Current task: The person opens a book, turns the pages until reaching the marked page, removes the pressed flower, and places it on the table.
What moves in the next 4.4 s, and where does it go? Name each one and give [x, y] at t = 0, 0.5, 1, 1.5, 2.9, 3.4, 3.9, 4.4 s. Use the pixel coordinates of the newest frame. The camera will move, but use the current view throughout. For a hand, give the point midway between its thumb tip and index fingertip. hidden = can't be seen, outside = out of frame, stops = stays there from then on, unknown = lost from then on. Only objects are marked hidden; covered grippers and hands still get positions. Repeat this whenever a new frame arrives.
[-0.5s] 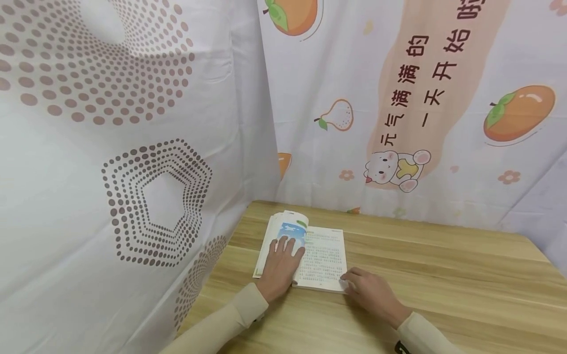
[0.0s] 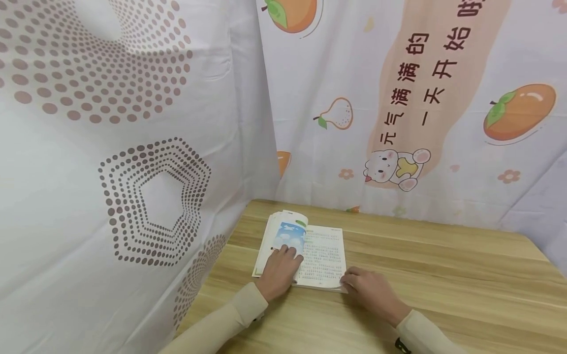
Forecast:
left hand: [293, 266] [295, 269] [304, 278] [298, 261] [290, 266] [297, 274] [302, 277] [296, 253]
right hand: [343, 288] [342, 288] [338, 280] [343, 275] [344, 288] [343, 286] [341, 275] [345, 281]

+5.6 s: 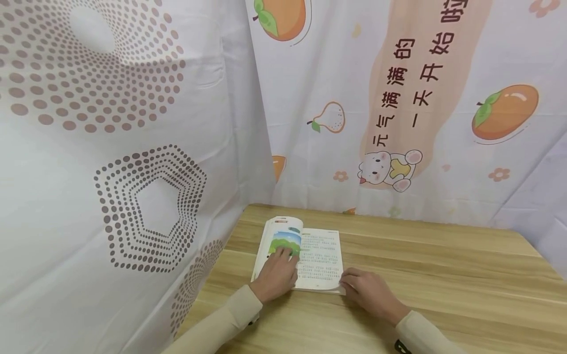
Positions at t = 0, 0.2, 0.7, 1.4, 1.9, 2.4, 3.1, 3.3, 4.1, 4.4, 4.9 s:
left hand: [293, 267] [294, 268] [301, 273] [298, 273] [292, 250] [287, 252] [291, 267] [298, 272] [302, 278] [298, 256] [291, 256]
right hand: [340, 288] [340, 286] [340, 286] [340, 273] [341, 285] [340, 291] [338, 287] [339, 287] [338, 278] [341, 275] [339, 289]

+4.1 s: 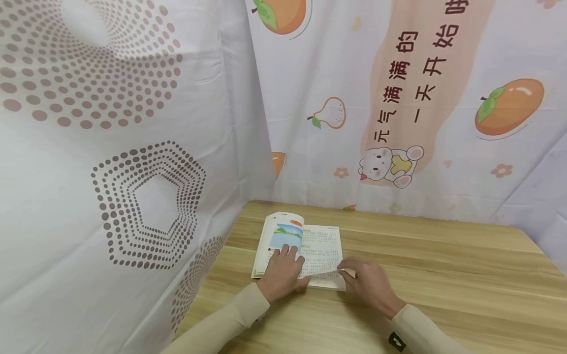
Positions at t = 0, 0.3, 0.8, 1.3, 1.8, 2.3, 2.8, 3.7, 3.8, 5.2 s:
left hand: [302, 274] [298, 252] [291, 253] [288, 263] [297, 269] [304, 281] [298, 255] [288, 264] [289, 264] [296, 265]

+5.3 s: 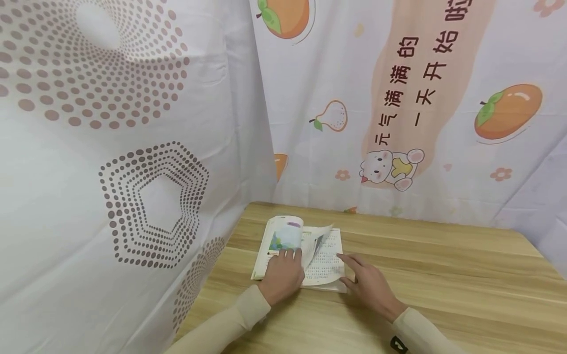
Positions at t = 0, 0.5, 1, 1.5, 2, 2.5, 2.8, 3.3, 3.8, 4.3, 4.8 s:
left hand: [297, 261] [292, 254] [294, 267] [294, 269] [303, 282] [301, 278] [300, 263] [290, 255] [286, 262] stops
right hand: [338, 272] [338, 281] [339, 285] [339, 287] [340, 287] [337, 278] [340, 266] [338, 271] [334, 271] [327, 268] [328, 264]

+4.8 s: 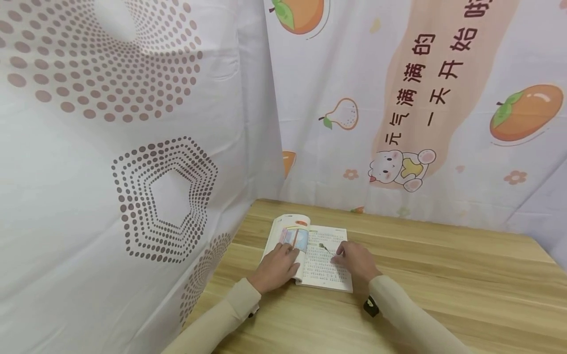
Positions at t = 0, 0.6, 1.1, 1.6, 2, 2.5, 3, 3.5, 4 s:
small pressed flower with stem: [324, 248] [325, 249] [324, 248] [330, 245] [334, 243] [339, 245] [347, 250] [357, 253] [369, 255]
right hand: [335, 263] [334, 261] [333, 260] [340, 260] [343, 259] [348, 261] [356, 263] [365, 266] [376, 270]

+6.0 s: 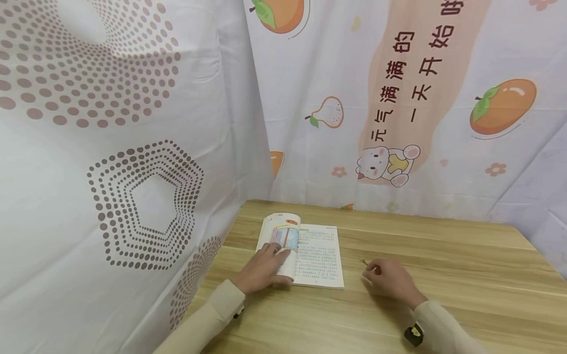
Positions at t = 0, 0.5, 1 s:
left hand: [289, 269] [279, 265] [277, 261]
right hand: [366, 277] [349, 292] [341, 292]

